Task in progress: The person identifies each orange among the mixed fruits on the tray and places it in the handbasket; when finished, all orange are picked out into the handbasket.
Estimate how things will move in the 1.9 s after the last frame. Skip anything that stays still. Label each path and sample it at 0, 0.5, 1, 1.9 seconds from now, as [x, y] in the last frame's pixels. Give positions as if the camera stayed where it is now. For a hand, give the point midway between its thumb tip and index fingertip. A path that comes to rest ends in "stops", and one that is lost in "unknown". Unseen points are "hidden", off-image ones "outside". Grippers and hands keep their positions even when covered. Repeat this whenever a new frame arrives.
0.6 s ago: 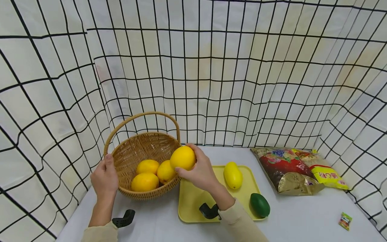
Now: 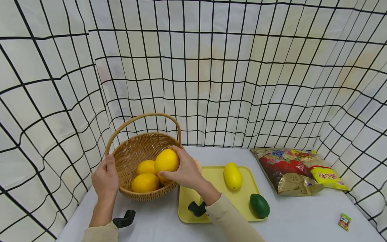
orange: [167, 162] [159, 163] [157, 164] [153, 161]
right hand: [157, 159] [150, 160] [149, 160] unknown

